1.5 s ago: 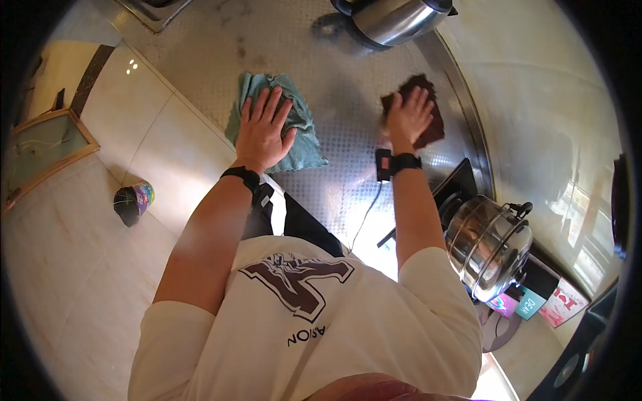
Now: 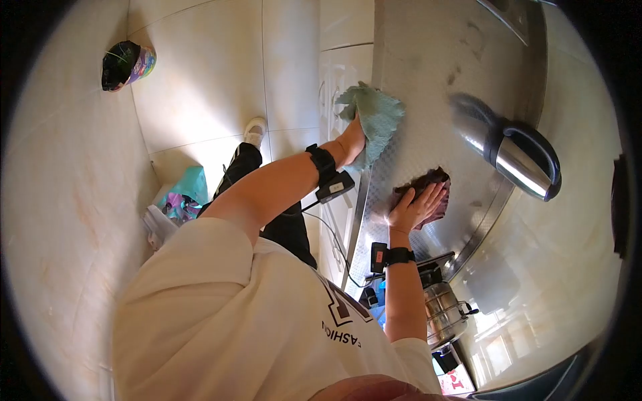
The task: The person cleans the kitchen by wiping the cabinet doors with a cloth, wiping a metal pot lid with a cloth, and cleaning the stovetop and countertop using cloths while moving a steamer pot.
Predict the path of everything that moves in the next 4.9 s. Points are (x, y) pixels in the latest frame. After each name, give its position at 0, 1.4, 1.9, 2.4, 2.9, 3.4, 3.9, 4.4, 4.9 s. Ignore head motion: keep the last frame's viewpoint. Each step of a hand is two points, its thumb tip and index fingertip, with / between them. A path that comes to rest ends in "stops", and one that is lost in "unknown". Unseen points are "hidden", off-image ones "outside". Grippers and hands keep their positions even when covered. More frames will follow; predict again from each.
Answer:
teal cloth: (374, 118) (345, 142) (363, 102) (361, 91) (357, 182) (349, 77) (346, 123) (331, 80) (340, 146)
dark brown cloth: (424, 197) (422, 183) (421, 183) (421, 184) (424, 185) (426, 188) (419, 179) stops
left hand: (373, 108)/(387, 118) (365, 149)/(358, 131) (377, 128)/(375, 101) (368, 119)/(371, 110) (350, 185)/(354, 176) (351, 76)/(351, 71) (353, 129)/(350, 119) (339, 85)/(340, 83) (350, 149)/(351, 146)
right hand: (411, 186)/(434, 180) (411, 191)/(433, 179) (411, 191)/(434, 179) (412, 191)/(434, 179) (413, 193)/(434, 182) (406, 202)/(427, 188) (394, 199)/(411, 184) stops

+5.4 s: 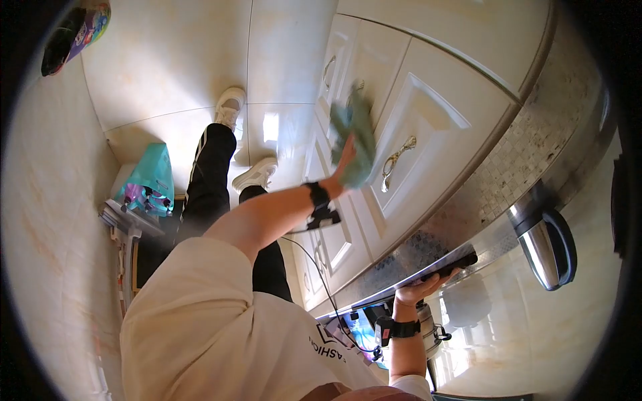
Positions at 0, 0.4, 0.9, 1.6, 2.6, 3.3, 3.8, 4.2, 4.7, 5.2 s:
teal cloth: (353, 135) (382, 76) (380, 72) (329, 145) (331, 146) (344, 247) (372, 309) (372, 307) (391, 381) (385, 387)
dark brown cloth: (449, 267) (449, 267) (453, 268) hidden hidden (444, 281) (371, 306) (344, 315) (322, 353) (341, 359)
left hand: (364, 142)/(371, 136) (396, 107)/(392, 77) (395, 88)/(388, 67) (358, 155)/(353, 132) (366, 156)/(364, 140) (351, 232)/(361, 233) (352, 311)/(372, 309) (378, 311)/(377, 301) (412, 385)/(405, 376) (402, 393)/(393, 380)

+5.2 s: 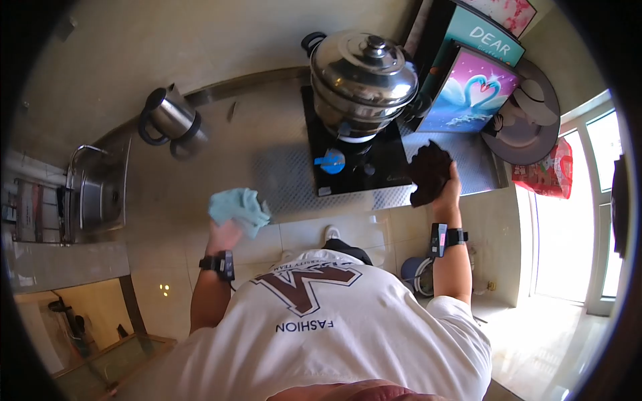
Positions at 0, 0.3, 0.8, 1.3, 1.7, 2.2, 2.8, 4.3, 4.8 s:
teal cloth: (240, 210) (243, 194) (228, 206) (202, 156) (176, 180) (167, 182) (225, 131) (210, 140) (205, 149)
dark brown cloth: (429, 173) (466, 57) (367, 49) (312, 50) (238, 124) hidden hidden hidden hidden
domed steel pot lid: (365, 68) (365, 68) (360, 69) (288, 68) (225, 145) (231, 147) (218, 110) (225, 69) (233, 73)
left hand: (219, 200)/(243, 196) (227, 183)/(243, 176) (220, 197)/(231, 190) (202, 151)/(211, 149) (167, 166)/(185, 153) (160, 167)/(173, 156) (247, 133)/(240, 104) (228, 152)/(218, 129) (225, 144)/(216, 112)
right hand: (453, 161)/(435, 150) (481, 50)/(470, 35) (362, 44)/(362, 30) (294, 31)/(308, 15) (239, 106)/(246, 96) (259, 88)/(246, 104) (255, 82)/(240, 97) (291, 40)/(256, 40) (283, 63)/(261, 57)

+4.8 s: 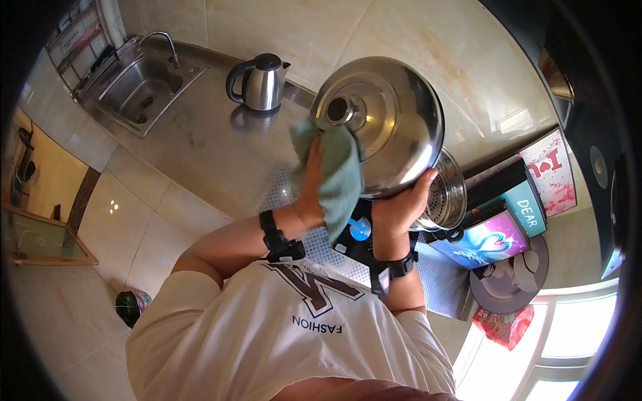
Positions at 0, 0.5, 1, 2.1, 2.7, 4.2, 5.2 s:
teal cloth: (331, 172) (346, 171) (327, 135) (351, 154) (299, 173) (390, 194) (383, 188)
domed steel pot lid: (377, 125) (357, 115) (353, 136) (331, 122) (375, 150) (447, 204) (452, 197)
left hand: (356, 187)/(362, 153) (369, 180)/(376, 158) (345, 137)/(351, 124) (387, 177)/(394, 144) (294, 170)/(300, 151) (410, 165)/(419, 172) (403, 178)/(400, 174)
right hand: (434, 169)/(418, 145) (401, 150)/(379, 154) (376, 163)/(359, 167) (383, 170)/(369, 155) (447, 178)/(424, 153) (427, 237)/(421, 226) (436, 239)/(423, 236)

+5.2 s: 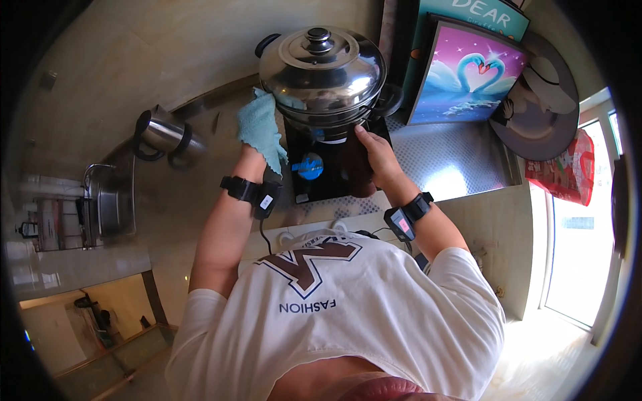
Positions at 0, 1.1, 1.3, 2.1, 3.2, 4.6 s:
teal cloth: (261, 128) (261, 199) (270, 200) (321, 173) (296, 159) (306, 174)
dark brown cloth: (356, 165) (388, 165) (391, 159) (383, 159) (378, 149) (378, 146)
left hand: (269, 102)/(268, 100) (266, 181)/(265, 183) (275, 199)/(263, 186) (328, 186)/(328, 166) (302, 158)/(296, 139) (310, 186)/(312, 167)
right hand: (359, 126)/(346, 133) (374, 182)/(373, 162) (373, 173)/(375, 150) (366, 180)/(370, 153) (362, 160)/(365, 138) (361, 159)/(365, 138)

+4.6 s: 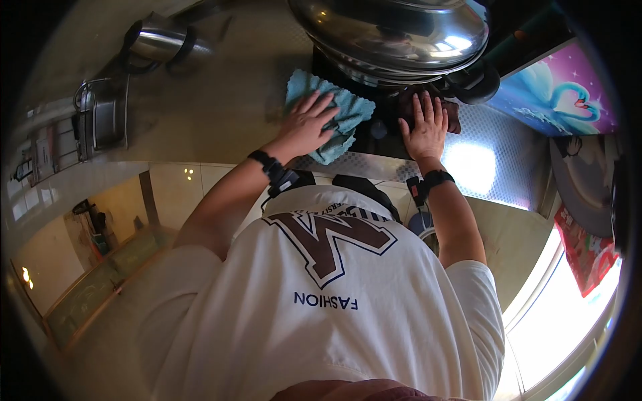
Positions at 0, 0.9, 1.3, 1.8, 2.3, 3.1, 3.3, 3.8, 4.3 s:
teal cloth: (327, 115) (256, 131) (248, 131) (180, 129) stops
dark brown cloth: (428, 111) (428, 113) (428, 114) (370, 159) (259, 51) (329, 5) (314, 18) (288, 136) (264, 153)
left hand: (329, 131)/(338, 108) (278, 136)/(264, 115) (255, 137)/(243, 115) (186, 129)/(172, 118) stops
right hand: (403, 118)/(416, 95) (402, 119)/(415, 95) (414, 120)/(428, 103) (368, 168)/(377, 161) (247, 63)/(272, 40) (329, 11)/(327, 2) (306, 37)/(313, 34) (288, 153)/(285, 135) (273, 173)/(277, 147)

